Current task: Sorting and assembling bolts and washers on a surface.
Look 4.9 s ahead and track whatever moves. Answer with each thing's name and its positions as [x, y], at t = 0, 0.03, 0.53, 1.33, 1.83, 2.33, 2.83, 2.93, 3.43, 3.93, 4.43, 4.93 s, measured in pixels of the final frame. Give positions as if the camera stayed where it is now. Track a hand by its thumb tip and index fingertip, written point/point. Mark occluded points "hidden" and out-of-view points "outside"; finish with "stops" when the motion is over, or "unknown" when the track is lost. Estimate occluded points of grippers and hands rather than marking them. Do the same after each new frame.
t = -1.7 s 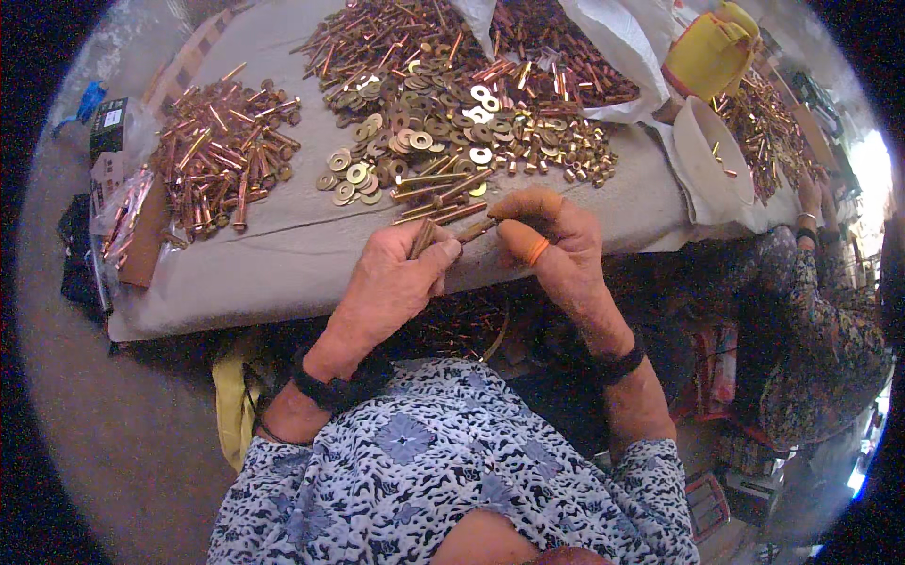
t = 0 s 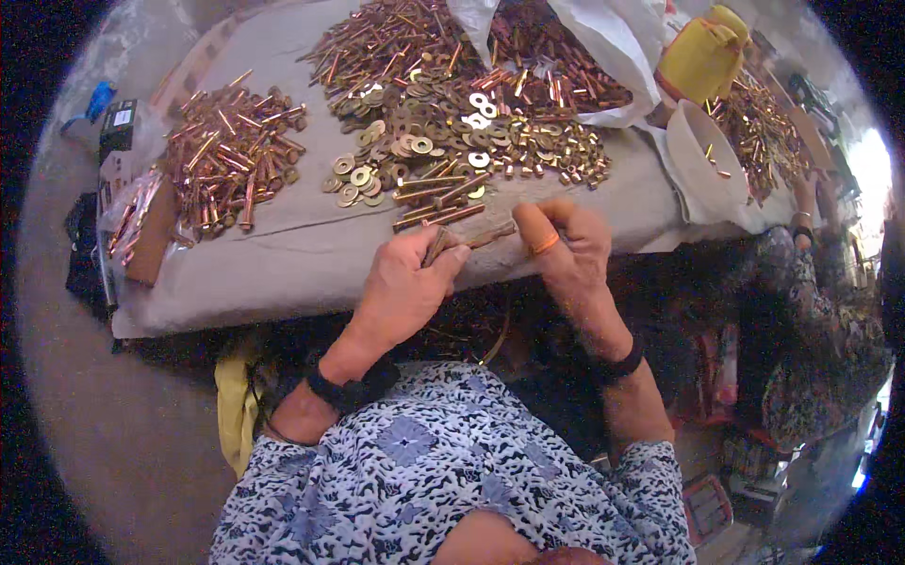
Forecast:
long brass bolt: [433, 249] [431, 248] [437, 246] [417, 246] [440, 252] [433, 257] [435, 245] [435, 242] [437, 228] [453, 236] [451, 226] [445, 217]
long brass bolt: [443, 246] [441, 245] [447, 243] [449, 248] [451, 250] [443, 254] [434, 239] [432, 236] [421, 220] [429, 224] [414, 222] [407, 215]
small brass cone nut: [513, 227] [512, 227] [511, 229] [484, 229] [511, 237] [496, 247] hidden hidden hidden hidden hidden hidden
flat brass washer: hidden hidden hidden hidden hidden hidden hidden hidden hidden [464, 232] [452, 225] [446, 213]
left hand: [466, 252]/[455, 262] [464, 252]/[455, 261] [466, 247]/[460, 262] [453, 242]/[455, 252] [471, 259]/[464, 275] [466, 265]/[462, 284] [178, 89]/[189, 95] [208, 113]/[222, 117] [442, 222]/[446, 252] [455, 240]/[453, 259] [439, 232]/[447, 230] [431, 228]/[443, 231]
right hand: [516, 220]/[518, 219] [515, 216]/[517, 218] [547, 189]/[524, 173] [501, 230]/[499, 215] [524, 223]/[530, 234] [501, 246]/[513, 238] [539, 172]/[540, 161] [534, 163]/[538, 149] [522, 141]/[527, 131] [476, 232]/[471, 217] [513, 182]/[517, 147] [567, 115]/[574, 110]

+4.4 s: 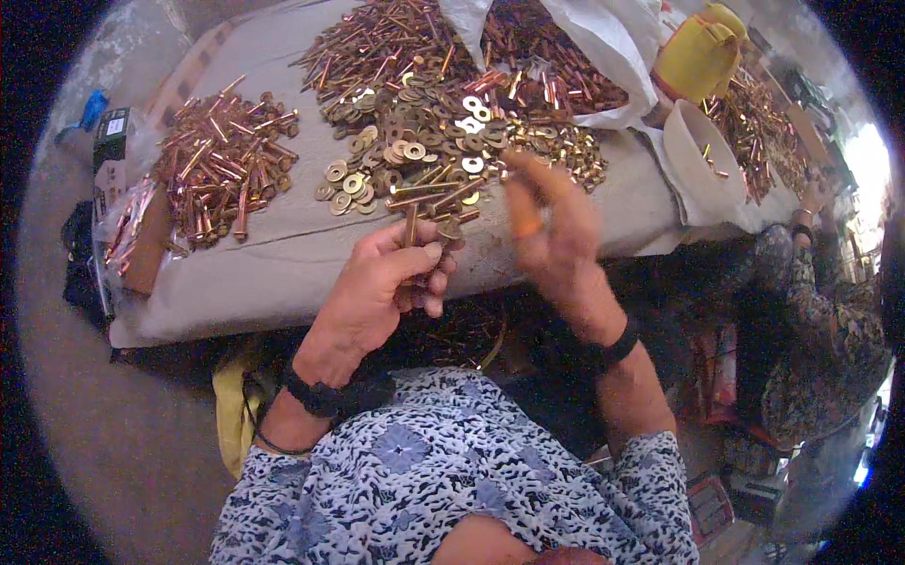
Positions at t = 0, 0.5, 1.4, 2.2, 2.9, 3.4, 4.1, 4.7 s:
long brass bolt: [448, 234] [442, 225] [461, 236] [464, 238] [466, 246] [478, 250] [474, 246] [470, 246]
long brass bolt: [410, 230] [403, 223] [420, 232] [421, 236] [425, 239] [445, 245] [443, 238] [437, 241]
flat brass washer: [450, 233] [443, 221] [447, 242] [447, 247] [452, 252] hidden hidden hidden
copper anchor sleeve: hidden [549, 111] [503, 213] [503, 224] [480, 242] [476, 251] [473, 246] [469, 246]
left hand: [436, 241]/[444, 238] [428, 236]/[440, 239] [437, 248]/[435, 267] [438, 253]/[436, 272] [448, 256]/[450, 272] [460, 261]/[459, 279] [457, 258]/[449, 278] [456, 257]/[449, 279]
right hand: [512, 189]/[515, 153] [566, 118]/[574, 113] [529, 205]/[522, 193] [527, 211]/[521, 202] [511, 228]/[504, 225] [546, 189]/[544, 177] [537, 177]/[549, 173] [539, 206]/[529, 184]

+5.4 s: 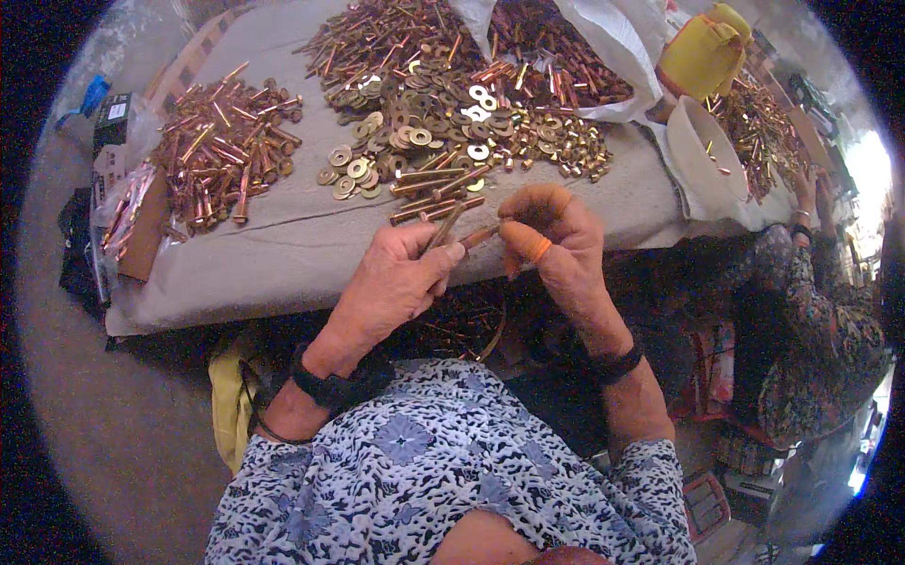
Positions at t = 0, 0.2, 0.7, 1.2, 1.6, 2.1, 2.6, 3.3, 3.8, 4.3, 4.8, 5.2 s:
long brass bolt: [475, 239] [472, 238] [468, 238] [469, 234] [472, 247] [479, 249] [482, 253] [488, 253] [493, 251] [485, 242] stops
long brass bolt: [444, 229] [438, 229] [435, 233] [434, 231] [445, 239] [449, 239] stops
copper anchor sleeve: [475, 239] [472, 238] [468, 238] [469, 234] [473, 247] [479, 249] [483, 252] [489, 253] [493, 251] [485, 242] stops
small brass cone nut: [501, 225] [498, 225] [493, 228] [496, 223] [497, 242] [505, 240] [503, 245] [509, 248] [520, 238] [513, 229] [507, 236] [508, 235]
left hand: [462, 248]/[452, 271] [459, 247]/[448, 273] [449, 251]/[444, 247] [447, 249]/[444, 243] [455, 255]/[452, 246] [460, 259]/[450, 278] [467, 263]/[454, 283] [470, 262]/[458, 285] stops
right hand: [509, 227]/[507, 210] [509, 233]/[504, 214] [503, 236]/[496, 216] [500, 234]/[498, 217] [504, 237]/[509, 236] [501, 245]/[504, 238] [505, 247]/[513, 247] [513, 236]/[518, 233] [523, 224]/[521, 226] [515, 230]/[517, 223] [517, 224]/[521, 236] [518, 234]/[520, 234]

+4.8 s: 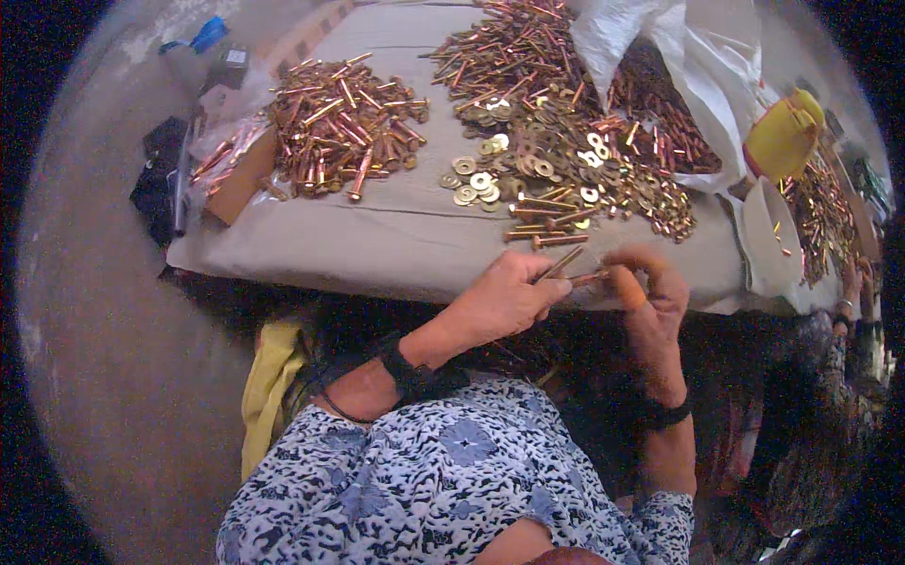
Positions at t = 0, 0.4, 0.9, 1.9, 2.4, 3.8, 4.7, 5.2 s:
long brass bolt: [560, 264] [557, 266] [561, 258] [569, 240] [542, 253] [575, 246] [560, 238] [584, 269]
flat brass washer: hidden hidden hidden [596, 218] hidden [565, 258] [546, 247] [567, 278]
copper anchor sleeve: hidden hidden hidden hidden hidden [634, 186] [602, 233] [626, 239]
left hand: [571, 285]/[558, 304] [567, 290]/[555, 306] [433, 127]/[430, 129] [554, 246]/[556, 269] [553, 248]/[555, 271] [557, 259]/[558, 277] [545, 253]/[548, 270] [563, 278]/[562, 293]
right hand: [617, 265]/[616, 277] [614, 275]/[615, 276] [650, 222]/[655, 214] [604, 223]/[603, 214] [578, 262]/[572, 239] [639, 192]/[646, 194] [608, 248]/[616, 237] [623, 240]/[629, 211]

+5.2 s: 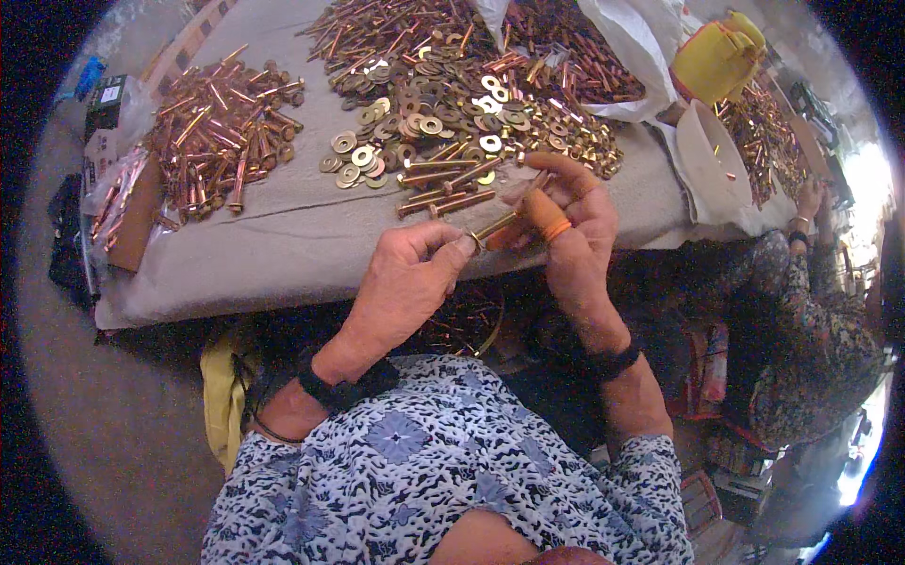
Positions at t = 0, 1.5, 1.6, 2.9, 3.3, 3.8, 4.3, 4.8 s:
long brass bolt: [491, 230] [477, 232] [476, 233] [481, 246] [478, 240] [482, 239] [486, 229] [415, 183]
flat brass washer: [474, 243] [456, 241] [455, 240] hidden hidden hidden hidden hidden
copper anchor sleeve: [534, 189] [476, 234] [475, 233] [483, 246] [478, 240] [482, 239] [484, 231] [415, 183]
small brass cone nut: hidden [545, 189] [545, 189] [504, 232] [503, 230] [507, 233] [515, 219] [503, 216]
left hand: [467, 245]/[471, 260] [460, 244]/[459, 264] [460, 244]/[459, 264] [461, 255]/[453, 280] [458, 253]/[452, 276] [460, 248]/[451, 246] [463, 245]/[458, 249] [412, 196]/[421, 214]
right hand: [531, 191]/[535, 157] [560, 184]/[564, 177] [551, 194]/[554, 182] [511, 239]/[505, 221] [507, 240]/[502, 223] [507, 221]/[508, 226] [542, 197]/[530, 169] [542, 246]/[517, 203]

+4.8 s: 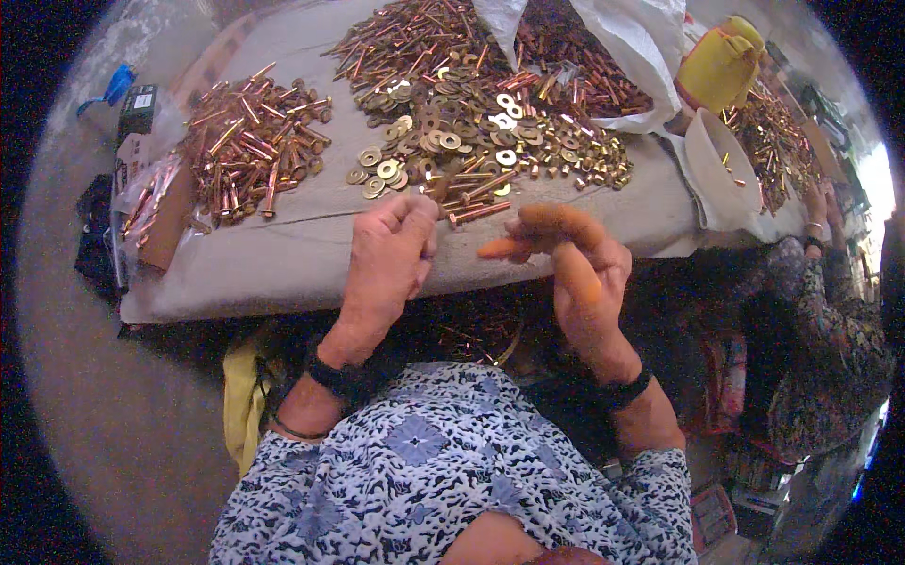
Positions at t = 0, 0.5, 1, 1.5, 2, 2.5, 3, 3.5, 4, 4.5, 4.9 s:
long brass bolt: [436, 195] [488, 233] [473, 227] [490, 239] hidden hidden hidden hidden hidden hidden hidden
copper anchor sleeve: [436, 195] [488, 233] [473, 227] [490, 239] hidden hidden hidden hidden hidden hidden hidden
small brass cone nut: [520, 226] [508, 223] [489, 215] [509, 231] hidden hidden hidden hidden hidden hidden hidden
pair of long brass bolts: hidden hidden hidden hidden hidden hidden [459, 200] [479, 223] [484, 227] stops
flat brass washer: hidden hidden hidden [500, 188] [500, 188] [500, 188] [500, 188] [504, 196] [513, 199] [512, 209] hidden
left hand: [434, 207]/[442, 224] [472, 241]/[475, 251] [460, 240]/[470, 251] [470, 251]/[475, 260] [269, 90]/[261, 95] [472, 200]/[453, 193] [432, 222]/[430, 215] [461, 242]/[455, 238] [467, 248]/[455, 233] [474, 242]/[464, 260] [467, 235]/[467, 254]
right hand: [553, 248]/[529, 209] [549, 214]/[535, 183] [527, 236]/[520, 215] [524, 232]/[540, 255] [510, 234]/[517, 243] [521, 227]/[527, 225] [528, 193]/[524, 178] [509, 194]/[514, 185] [526, 206]/[525, 193] [520, 217]/[517, 207] [521, 230]/[518, 199]

